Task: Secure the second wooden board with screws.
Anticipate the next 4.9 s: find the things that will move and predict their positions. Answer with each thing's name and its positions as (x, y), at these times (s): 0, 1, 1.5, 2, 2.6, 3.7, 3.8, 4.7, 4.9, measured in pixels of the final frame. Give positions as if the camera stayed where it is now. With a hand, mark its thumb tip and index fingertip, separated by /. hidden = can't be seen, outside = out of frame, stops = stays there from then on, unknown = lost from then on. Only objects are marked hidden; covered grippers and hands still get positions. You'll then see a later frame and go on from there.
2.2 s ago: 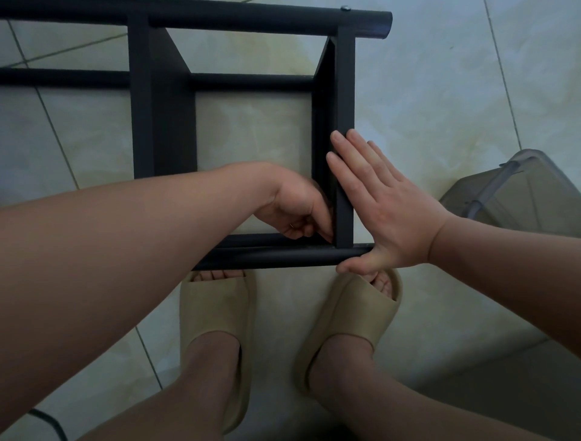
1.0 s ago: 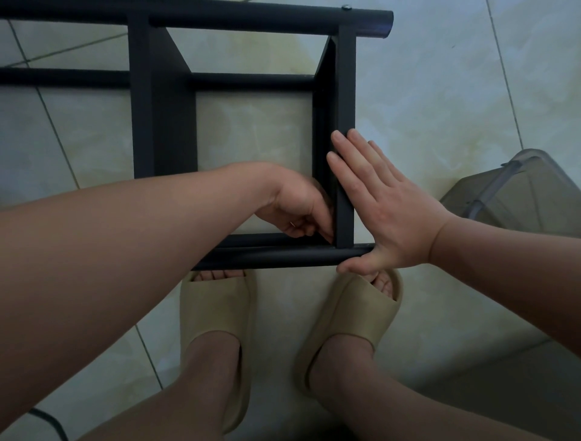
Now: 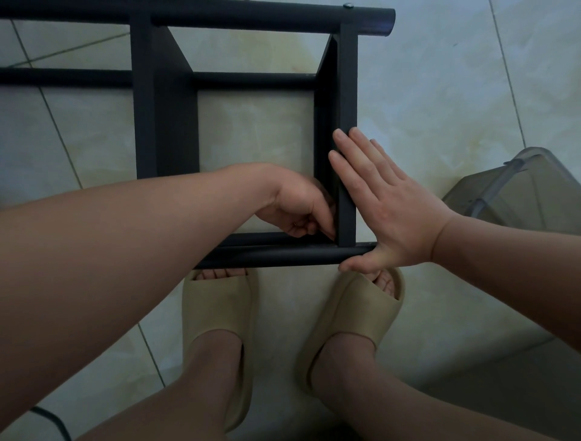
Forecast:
black shelf rack: (172, 125) (173, 126) (173, 125) (162, 131) (95, 82) (67, 208) (72, 187) (148, 86) (148, 86)
left hand: (327, 238)/(334, 231) (327, 237)/(335, 230) (328, 239)/(336, 235) (312, 231)/(308, 240) (262, 200)/(259, 198) (208, 34)/(234, 23) (201, 5)/(222, 1) (578, 161)/outside outside
right hand: (331, 254)/(337, 147) (330, 255)/(336, 146) (330, 255)/(336, 147) (330, 259)/(333, 150) (373, 200)/(360, 90) (288, 101)/outside (277, 65)/outside outside outside

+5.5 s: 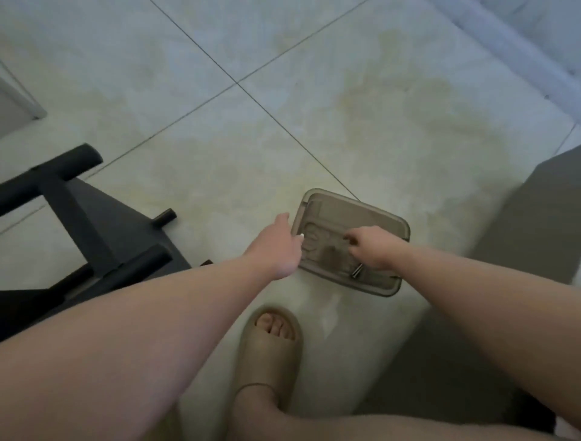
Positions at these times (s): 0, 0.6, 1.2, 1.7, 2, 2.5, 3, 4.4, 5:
black shelf rack: (59, 246) (59, 246) (59, 246) (59, 246) (59, 246) outside outside outside (75, 240)
silver screw: hidden hidden (363, 239) (225, 243) (176, 271) (108, 310) (110, 302) hidden hidden
left hand: (300, 235)/(286, 214) (298, 245)/(290, 248) (294, 255)/(292, 251) (110, 286)/(127, 298) outside/(9, 319) (81, 257)/(104, 289) (87, 258)/(104, 283) (91, 259)/(115, 286) (152, 229)/(153, 212)
right hand: (351, 247)/(344, 237) (369, 266)/(364, 270) (372, 242)/(363, 244) (253, 259)/(237, 259) (125, 343)/(107, 331) (132, 311)/(120, 318) (130, 313)/(120, 315) (117, 296)/(137, 296) (214, 251)/(228, 199)

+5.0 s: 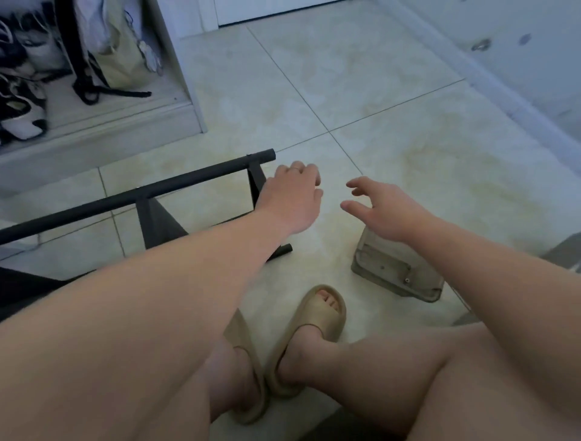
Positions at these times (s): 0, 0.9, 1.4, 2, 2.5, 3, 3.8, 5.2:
black shelf rack: (159, 227) (159, 227) (159, 227) (159, 227) (159, 227) (150, 228) (157, 285) (182, 248)
small metal nut: hidden hidden hidden (403, 193) (317, 187) hidden hidden hidden
left hand: (318, 185)/(314, 180) (362, 251)/(359, 251) (366, 250)/(361, 250) (350, 180)/(352, 187) (270, 168)/(304, 190) (246, 200)/(238, 217) (287, 269)/(273, 290) (290, 271)/(271, 281)
right hand: (342, 201)/(347, 183) (411, 272)/(407, 266) (412, 277)/(408, 273) (397, 194)/(393, 190) (298, 197)/(283, 175) (281, 213)/(285, 199) (282, 326)/(305, 316) (277, 323)/(301, 319)

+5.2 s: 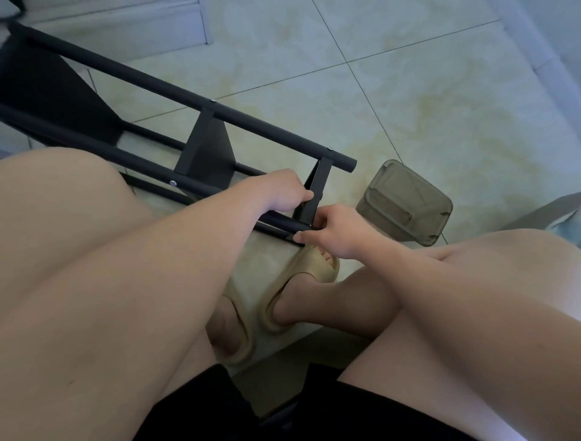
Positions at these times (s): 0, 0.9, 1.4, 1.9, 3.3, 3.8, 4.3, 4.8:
black shelf rack: (204, 155) (195, 169) (195, 171) (184, 184) (181, 211) (185, 196) (181, 216) (180, 219)
left hand: (308, 193)/(291, 198) (298, 214)/(282, 227) (303, 194)/(287, 208) (298, 192)/(295, 200) (282, 204)/(279, 204) (292, 220)/(289, 216) (294, 215)/(297, 211) (295, 220)/(302, 225)
right hand: (294, 237)/(317, 234) (278, 259)/(321, 183) (289, 240)/(309, 150) (297, 235)/(297, 145) (295, 230)/(296, 149) stops

